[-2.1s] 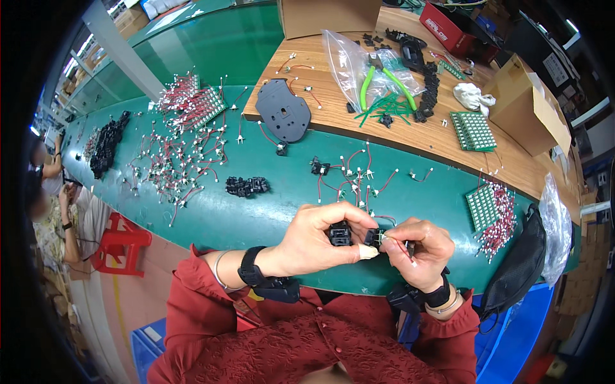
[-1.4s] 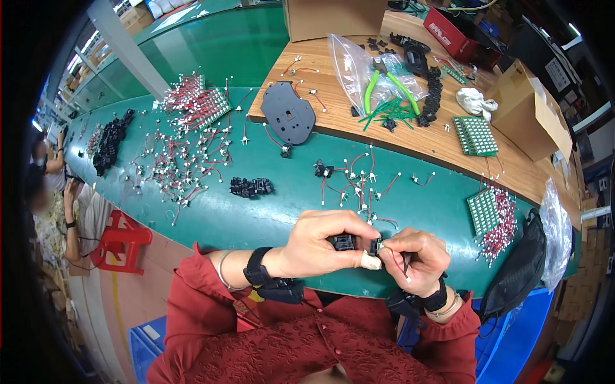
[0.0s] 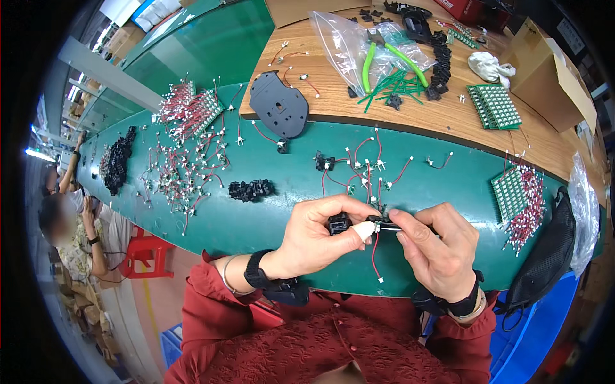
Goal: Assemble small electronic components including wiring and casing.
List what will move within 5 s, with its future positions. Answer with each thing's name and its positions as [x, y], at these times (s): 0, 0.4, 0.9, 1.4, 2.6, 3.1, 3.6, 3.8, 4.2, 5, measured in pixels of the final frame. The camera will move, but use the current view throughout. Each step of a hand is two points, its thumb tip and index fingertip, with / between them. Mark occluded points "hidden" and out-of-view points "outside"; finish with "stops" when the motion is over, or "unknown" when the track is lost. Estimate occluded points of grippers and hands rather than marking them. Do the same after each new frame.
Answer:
metal tweezers: [392, 228] [389, 224] [386, 224] [382, 225] [402, 236] [394, 250] [444, 207] [414, 218] [415, 217] [384, 217]
black plastic housing: [379, 222] [375, 221] [373, 223] [367, 222] [375, 233] [363, 247] hidden hidden hidden hidden
small circuit board with red wire: [377, 228] [376, 228] [376, 229] [369, 228] [377, 237] [361, 251] hidden hidden hidden hidden
black plastic housing: [337, 224] [338, 227] [339, 230] [337, 228] [343, 236] [325, 247] [314, 222] [310, 213] [302, 195] hidden
left hand: [367, 232]/[374, 216] [366, 235]/[373, 216] [365, 236]/[374, 217] [364, 236]/[369, 219] [367, 240]/[380, 226] [347, 245]/[357, 231] [305, 175]/[307, 157] [309, 180]/[318, 163] [330, 189]/[340, 176] [344, 200]/[353, 162]
right hand: [404, 235]/[399, 213] [409, 231]/[398, 212] [411, 237]/[398, 213] [390, 236]/[387, 218] [388, 243]/[392, 236] [376, 257]/[378, 246] [417, 208]/[416, 200] [392, 219]/[391, 211] [394, 218]/[394, 209] [381, 220]/[389, 211]

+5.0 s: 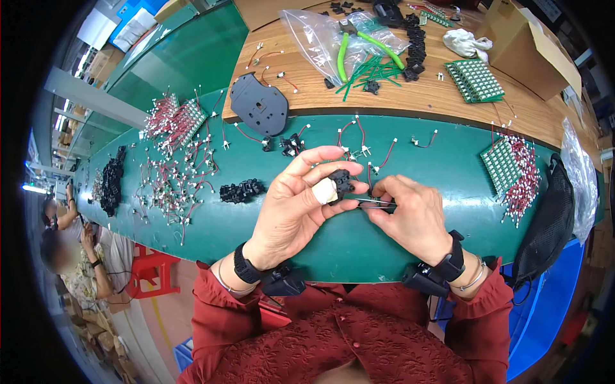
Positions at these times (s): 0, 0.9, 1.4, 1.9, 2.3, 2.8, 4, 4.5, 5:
metal tweezers: [377, 204] [416, 172] [396, 190] [396, 193] [425, 191] [410, 217] [412, 211] [415, 234] [415, 249]
black plastic housing: [340, 182] [351, 200] [352, 213] [344, 214] [365, 213] [357, 209] [376, 231] [367, 213] [373, 218]
small circuit board with red wire: hidden [402, 191] [375, 206] [371, 207] [393, 202] [373, 214] [379, 212] [381, 214] [382, 223]
black plastic housing: hidden [335, 195] [339, 217] [332, 217] hidden hidden [352, 224] [336, 211] [337, 218]
left hand: [332, 189]/[338, 151] [341, 206]/[357, 185] [373, 222]/[368, 207] [368, 219]/[364, 213] [355, 215]/[380, 195] [362, 221]/[369, 188] [368, 243]/[384, 212] [369, 232]/[364, 200] [369, 235]/[370, 206]
right hand: [375, 207]/[382, 197] [405, 188]/[405, 186] [382, 207]/[381, 198] [380, 207]/[379, 202] [398, 207]/[402, 197] [379, 221]/[385, 207] [382, 220]/[384, 206] [390, 224]/[394, 212] [392, 229]/[392, 223]

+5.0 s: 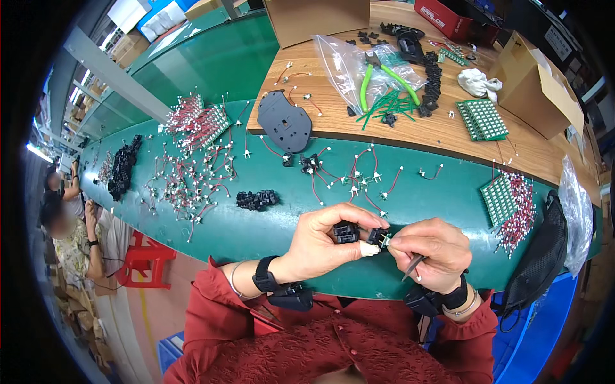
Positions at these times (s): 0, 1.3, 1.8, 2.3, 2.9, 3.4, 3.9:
metal tweezers: [413, 266] hidden [388, 225] [385, 225] [383, 229] [382, 230] [377, 230]
black plastic housing: [378, 236] [372, 216] [376, 221] [375, 223] [374, 230] [372, 231] [369, 230]
small circuit board with red wire: [386, 241] [371, 222] [375, 229] [374, 230] [377, 235] [374, 236] [371, 236]
black plastic housing: [346, 232] [338, 216] [340, 222] [339, 224] [343, 229] stops
left hand: [373, 251]/[377, 224] [364, 226]/[370, 213] [366, 232]/[370, 220] [364, 234]/[367, 222] [366, 239]/[368, 227] [365, 241]/[365, 229] [361, 243]/[360, 232]
right hand: [394, 247]/[396, 241] [406, 257]/[399, 231] [400, 233]/[398, 214] [398, 234]/[396, 214] [397, 237]/[396, 220] [390, 239]/[393, 226] [387, 239]/[387, 232]

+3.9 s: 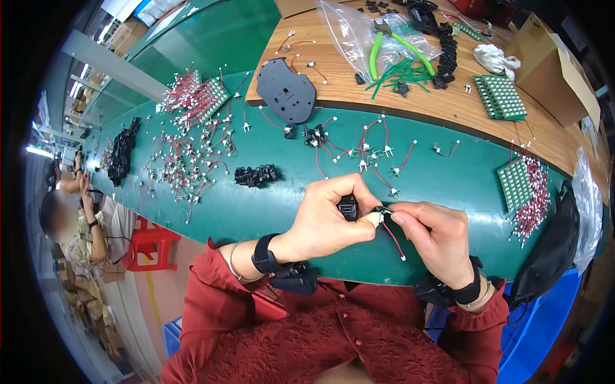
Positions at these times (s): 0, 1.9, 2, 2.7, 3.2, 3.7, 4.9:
metal tweezers: [388, 210] [352, 111] [352, 112] [318, 131] hidden hidden [370, 201]
small circuit board with red wire: [393, 192] [393, 192] [393, 192] hidden hidden hidden [364, 204]
bunch of wired black housings: [315, 135] [315, 135] [315, 135] [315, 129] [283, 121] [212, 33] [207, 39]
left hand: [370, 224]/[369, 211] [285, 128]/[293, 116] [285, 128]/[290, 119] [281, 131]/[282, 119] [292, 113]/[291, 98] [228, 106]/[222, 96] [339, 124]/[350, 110]
right hand: [398, 220]/[398, 213] [353, 125]/[350, 108] [350, 127]/[350, 110] [321, 142]/[327, 128] [299, 84]/[300, 108] [227, 3]/[250, 20] [371, 216]/[370, 202]

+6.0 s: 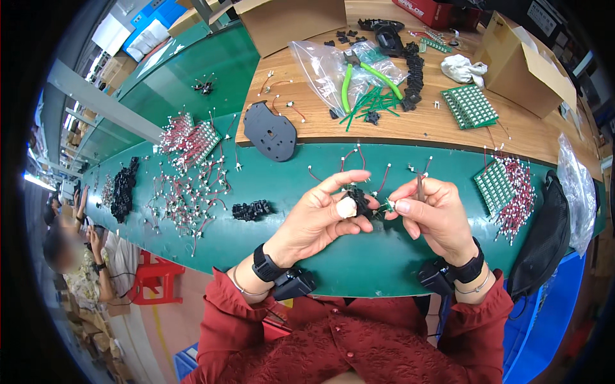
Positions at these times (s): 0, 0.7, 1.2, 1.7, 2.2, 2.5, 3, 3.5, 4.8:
metal tweezers: [421, 190] [418, 194] [414, 221] [403, 260] [400, 275] [394, 276] [388, 273] [384, 269] [408, 260]
black plastic housing: [357, 200] [350, 205] [365, 223] [366, 233] [369, 238] [368, 235] [366, 235] [365, 234] [370, 233]
small circuit board with red wire: [390, 205] [386, 202] [383, 215] [381, 232] [387, 241] [386, 239] [381, 239] [381, 236] [384, 235]
left hand: [346, 200]/[366, 183] [358, 211]/[367, 179] [364, 236]/[373, 202] [371, 253]/[378, 209] [371, 260]/[383, 217] [371, 254]/[383, 215] [368, 249]/[384, 218] [365, 245]/[381, 218] [373, 242]/[381, 227]
right hand: [400, 202]/[392, 198] [394, 202]/[391, 195] [398, 218]/[394, 208] [400, 240]/[393, 233] [402, 254]/[392, 250] [407, 255]/[394, 247] [400, 251]/[391, 246] [398, 251]/[388, 244] [395, 241]/[388, 235]

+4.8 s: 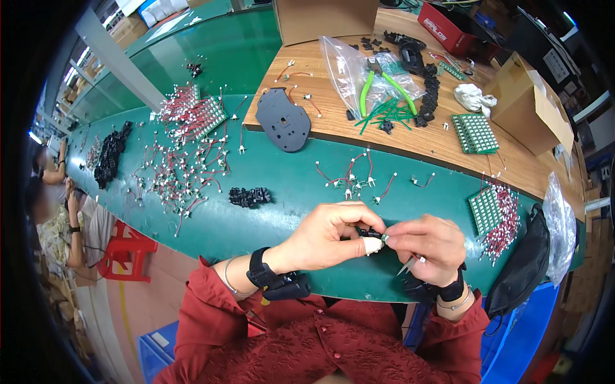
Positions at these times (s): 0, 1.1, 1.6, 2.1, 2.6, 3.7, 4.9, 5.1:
metal tweezers: [408, 265] [419, 242] [410, 246] [399, 245] [404, 242] [392, 249] [379, 222] [378, 225]
black plastic housing: [373, 235] [374, 230] [371, 228] [367, 231] [365, 231] [375, 214] [369, 222] [368, 224]
small circuit board with red wire: [384, 239] [387, 233] [384, 230] [378, 229] [375, 232] [372, 220] [371, 229] [370, 231]
left hand: [375, 245]/[384, 231] [370, 248]/[382, 213] [371, 240]/[380, 212] [365, 236]/[379, 216] [368, 240]/[377, 217] [365, 223]/[374, 210] [358, 233]/[370, 218] [359, 236]/[370, 219]
right hand: [396, 246]/[393, 239] [390, 240]/[396, 229] [390, 236]/[394, 226] [386, 233]/[389, 229] [380, 234]/[384, 230] [378, 231]/[383, 220] [393, 231]/[391, 214] [389, 234]/[390, 216]

